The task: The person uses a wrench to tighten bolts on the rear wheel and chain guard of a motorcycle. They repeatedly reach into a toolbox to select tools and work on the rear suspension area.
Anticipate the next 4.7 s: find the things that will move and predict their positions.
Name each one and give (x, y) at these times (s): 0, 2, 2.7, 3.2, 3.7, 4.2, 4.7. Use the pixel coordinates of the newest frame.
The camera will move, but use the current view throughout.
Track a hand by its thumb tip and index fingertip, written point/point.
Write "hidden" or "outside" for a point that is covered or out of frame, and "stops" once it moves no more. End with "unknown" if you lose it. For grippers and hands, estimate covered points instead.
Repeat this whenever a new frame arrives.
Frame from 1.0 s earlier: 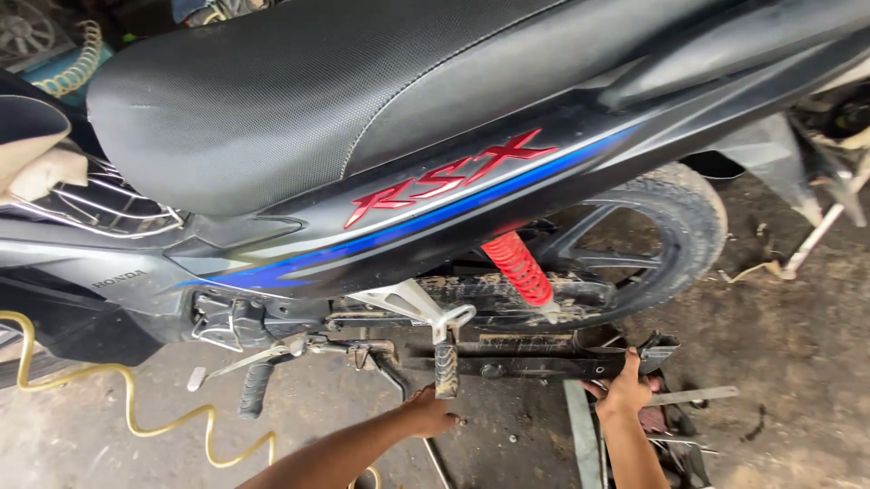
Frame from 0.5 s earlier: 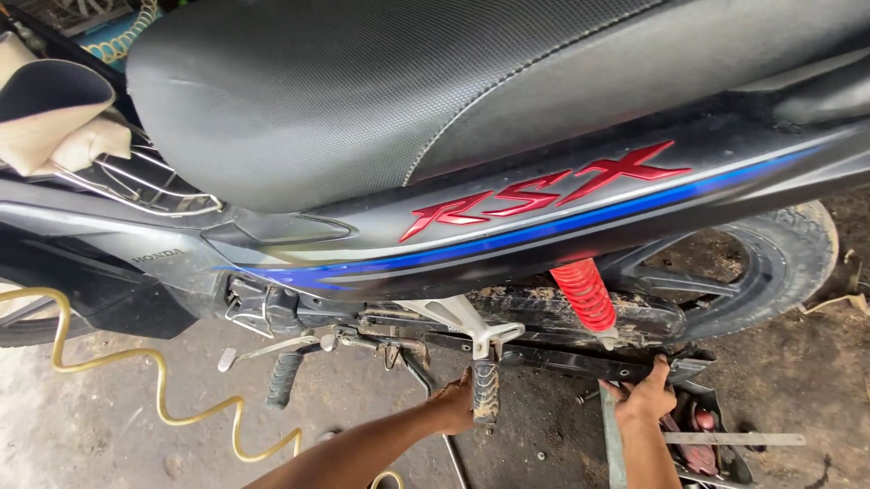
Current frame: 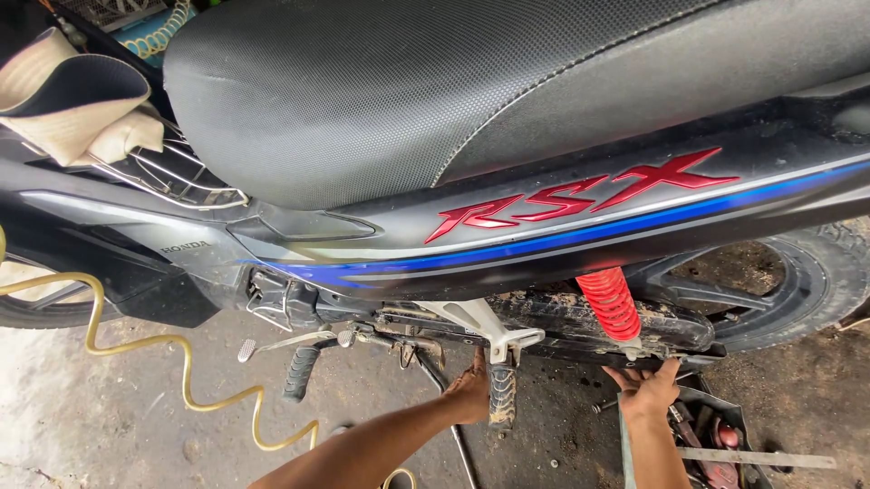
right hand: (674, 355)/(647, 349) (649, 355)/(595, 337) (610, 377)/(572, 350) (608, 374)/(568, 353) (614, 378)/(568, 346) (604, 375)/(562, 345) (600, 376)/(556, 347)

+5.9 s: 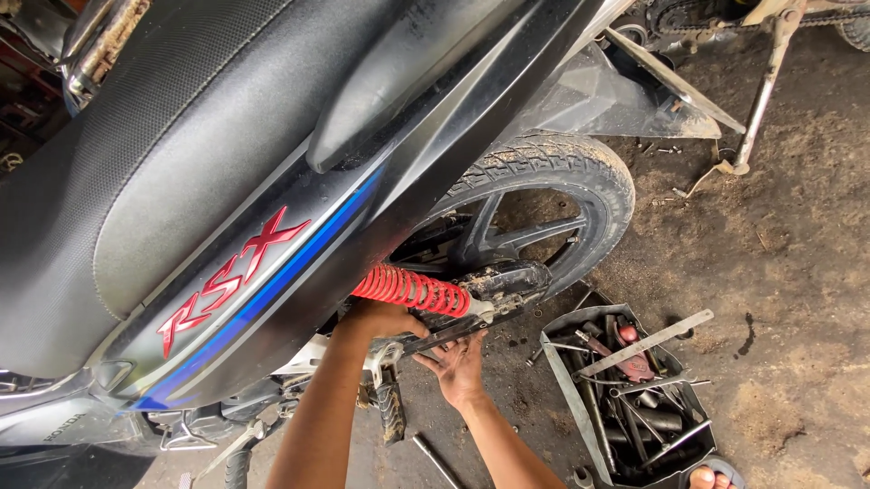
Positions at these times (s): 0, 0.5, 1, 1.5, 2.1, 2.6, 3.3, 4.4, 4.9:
left hand: (423, 338)/(420, 297) (425, 337)/(417, 298) (429, 339)/(423, 305) (428, 339)/(420, 311) (431, 337)/(427, 308) (430, 331)/(428, 298) (350, 390)/(357, 389) (381, 356)/(379, 345) (377, 354)/(375, 345)
right hand: (485, 327)/(444, 317) (484, 329)/(443, 322) (487, 326)/(447, 319) (488, 327)/(444, 320) (486, 329)/(449, 320) (463, 334)/(453, 320) (445, 336)/(462, 328) (445, 334)/(448, 327) (504, 415)/(514, 406)

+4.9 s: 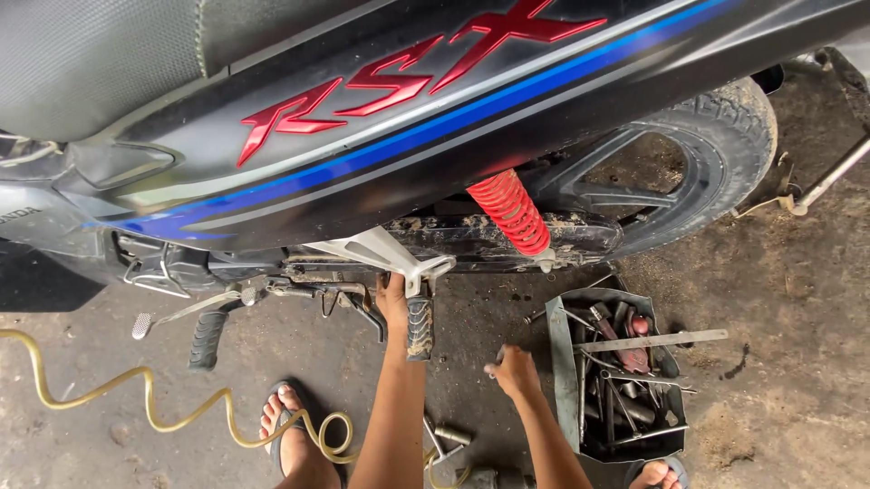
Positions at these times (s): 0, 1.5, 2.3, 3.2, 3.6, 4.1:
small bolt: (489, 368) (519, 279) (517, 276) stops
right hand: (487, 364)/(498, 358) (517, 281)/(528, 278) (520, 277)/(521, 277) stops

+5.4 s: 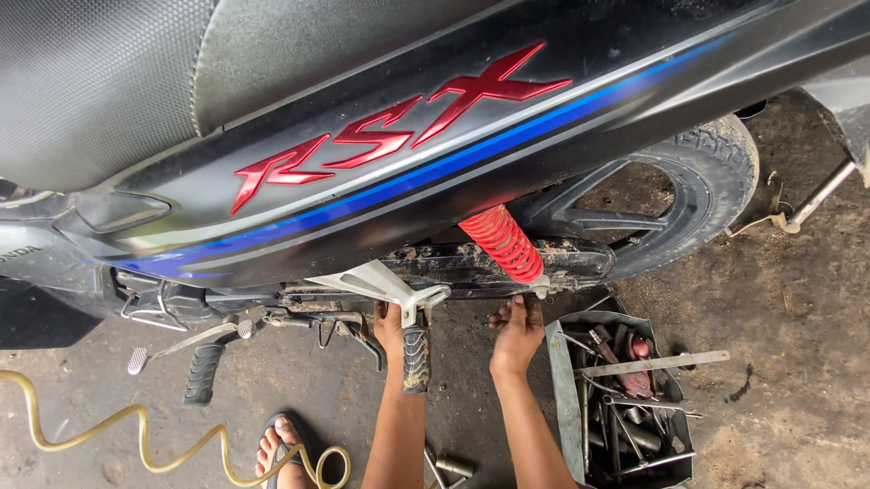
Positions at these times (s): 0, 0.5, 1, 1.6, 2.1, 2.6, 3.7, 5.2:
black lower chain guard: (459, 292) (459, 290) (460, 294) (451, 297) (442, 303) (439, 309) (436, 302) (434, 300)
small bolt: hidden hidden hidden hidden (415, 376) (338, 317) (346, 305) (337, 302)
left hand: (394, 296)/(384, 286) (394, 294)/(387, 284) (400, 295)/(396, 284) (448, 392)/(440, 379) (438, 381)/(429, 376) (344, 322)/(338, 317) (347, 303)/(347, 305) (343, 300)/(338, 300)
right hand: (521, 298)/(509, 304) (523, 300)/(504, 306) (455, 296)/(439, 293) (445, 290)/(437, 296) (449, 285)/(433, 294) (459, 286)/(447, 284) (453, 286)/(437, 289) (449, 285)/(436, 289)

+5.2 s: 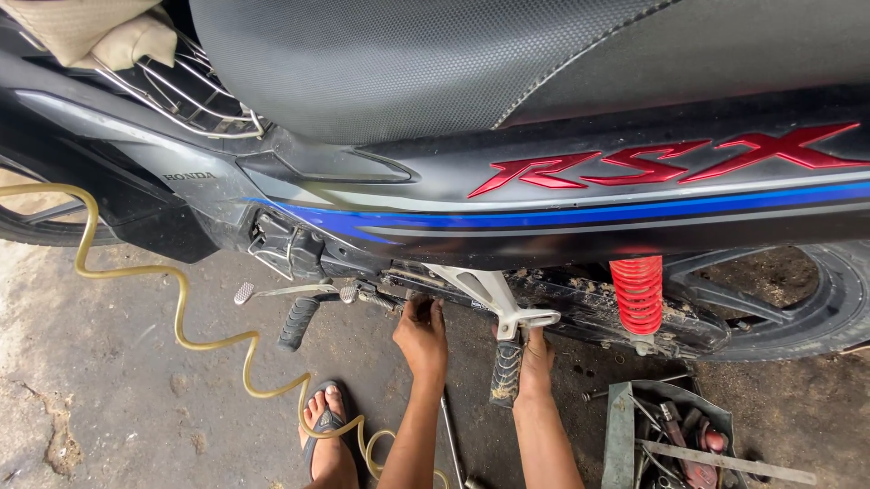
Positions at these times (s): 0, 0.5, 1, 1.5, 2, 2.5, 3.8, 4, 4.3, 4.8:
black lower chain guard: (555, 329) (564, 327) (565, 327) (564, 328) (564, 327) (556, 350) stops
T-handle socket wrench: (451, 440) (451, 440) (451, 440) (451, 440) (451, 440) (452, 430) (593, 452) (606, 451) (597, 457) (587, 449)
left hand: (434, 299)/(429, 297) (436, 299)/(429, 299) (436, 304)/(436, 299) (436, 306)/(435, 299) (436, 304)/(437, 296) (431, 332)/(430, 328) (592, 383)/(590, 364) (594, 382)/(593, 365) (593, 387)/(603, 394) (591, 389)/(592, 400)
right hand: (539, 317)/(518, 316) (536, 317)/(524, 321) (537, 319)/(525, 327) (536, 321)/(530, 330) (536, 320)/(528, 329) (447, 452)/(464, 438) (558, 488)/(582, 464) (571, 486)/(592, 462) outside outside

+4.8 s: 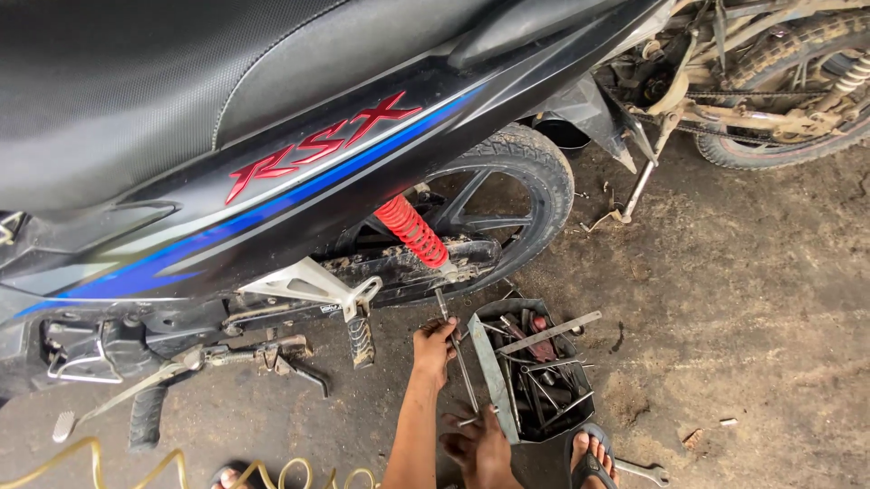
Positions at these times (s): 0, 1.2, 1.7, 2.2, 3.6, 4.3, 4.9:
T-handle socket wrench: (459, 356) (460, 353) (461, 341) (459, 337) (325, 382) stops
left hand: (453, 320)/(458, 327) (453, 320)/(455, 325) (502, 362)/(470, 364) (502, 362)/(448, 356) (320, 345)/(313, 327) (320, 349)/(326, 348) (322, 349)/(325, 348)
right hand: (496, 416)/(484, 409) (459, 410)/(478, 376) (453, 405)/(462, 391) (455, 405)/(459, 398) (341, 439)/(355, 401) (347, 415)/(346, 413) (331, 416)/(333, 420)

